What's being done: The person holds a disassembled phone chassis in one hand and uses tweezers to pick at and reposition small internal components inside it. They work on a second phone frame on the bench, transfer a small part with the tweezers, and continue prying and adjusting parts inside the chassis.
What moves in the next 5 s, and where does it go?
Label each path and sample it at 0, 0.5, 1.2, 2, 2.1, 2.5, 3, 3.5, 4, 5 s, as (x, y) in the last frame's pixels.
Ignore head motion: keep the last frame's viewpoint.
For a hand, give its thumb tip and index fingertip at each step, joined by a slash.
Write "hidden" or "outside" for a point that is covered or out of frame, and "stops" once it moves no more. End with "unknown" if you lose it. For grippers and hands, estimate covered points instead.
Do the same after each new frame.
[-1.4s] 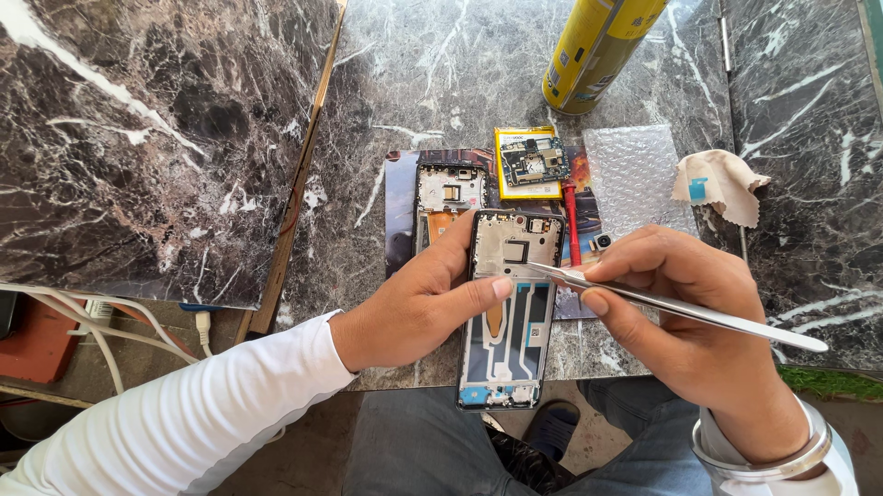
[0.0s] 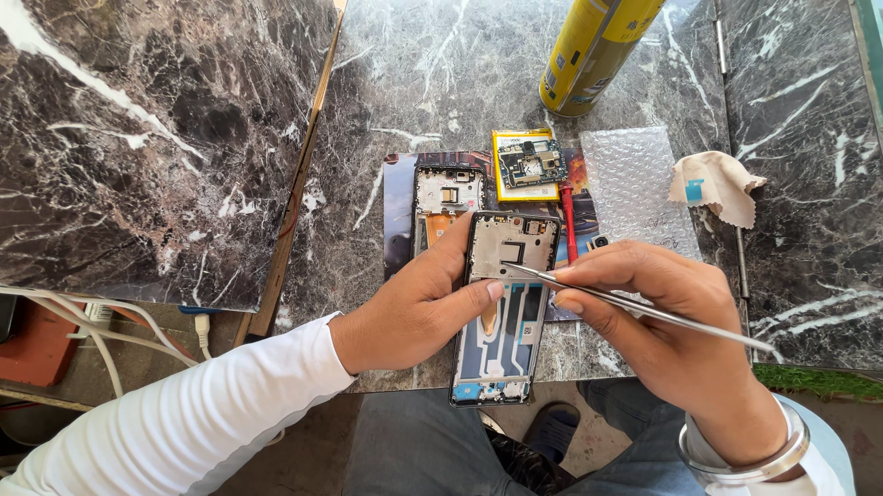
metal tweezers: (639, 307) (645, 299) (655, 309) (654, 317) (660, 314) (652, 317) (643, 311) (640, 306) (655, 274) (659, 303)
phone chassis with white strips and blue patch: (504, 309) (505, 311) (505, 311) (505, 308) (507, 307) (506, 310) (505, 309) (505, 309) (497, 262) (558, 279)
left hand: (497, 290)/(517, 224) (497, 292)/(517, 224) (497, 290)/(512, 213) (497, 288)/(509, 213) (498, 288)/(512, 216) (498, 289)/(515, 221) (497, 289)/(515, 226) (496, 287)/(508, 210) (478, 256)/(491, 194) (497, 297)/(456, 162)
right hand: (570, 300)/(572, 275) (572, 289)/(577, 263) (580, 285)/(585, 265) (572, 293)/(578, 278) (572, 290)/(578, 276) (570, 292)/(577, 278) (570, 294)/(572, 272) (572, 298)/(575, 272) (592, 269)/(592, 237) (587, 300)/(608, 270)

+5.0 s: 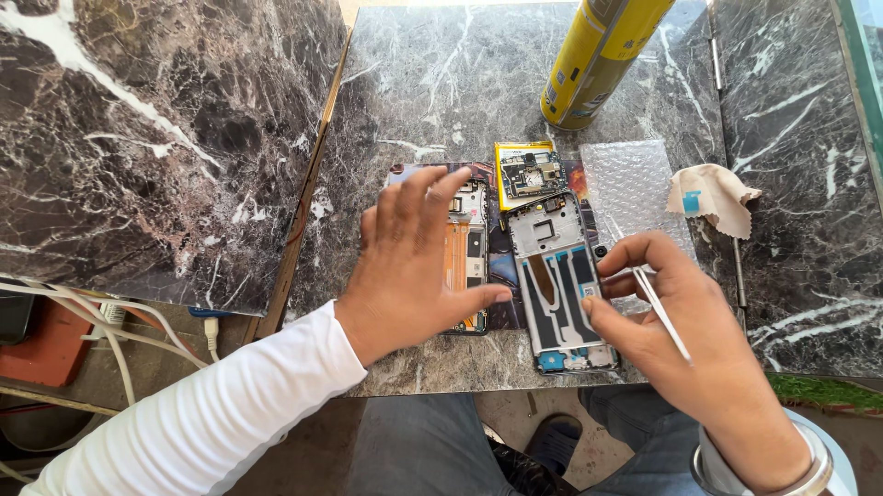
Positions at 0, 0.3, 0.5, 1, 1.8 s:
metal tweezers: (657, 306) (614, 302) (606, 303) (623, 294) (716, 279)
phone chassis with white strips and blue patch: (559, 282) (541, 285) (535, 288) (539, 298) (539, 298)
phone frame with orange flex cable: (458, 252) (446, 247) (441, 238) (425, 241) (466, 277)
left hand: (500, 300)/(460, 169) (474, 290)/(453, 165) (454, 279)/(449, 157) (442, 294)/(425, 148) (491, 268)/(491, 182)
right hand: (587, 303)/(607, 274) (565, 307)/(587, 274) (563, 307)/(584, 277) (577, 285)/(596, 270) (659, 264)/(643, 209)

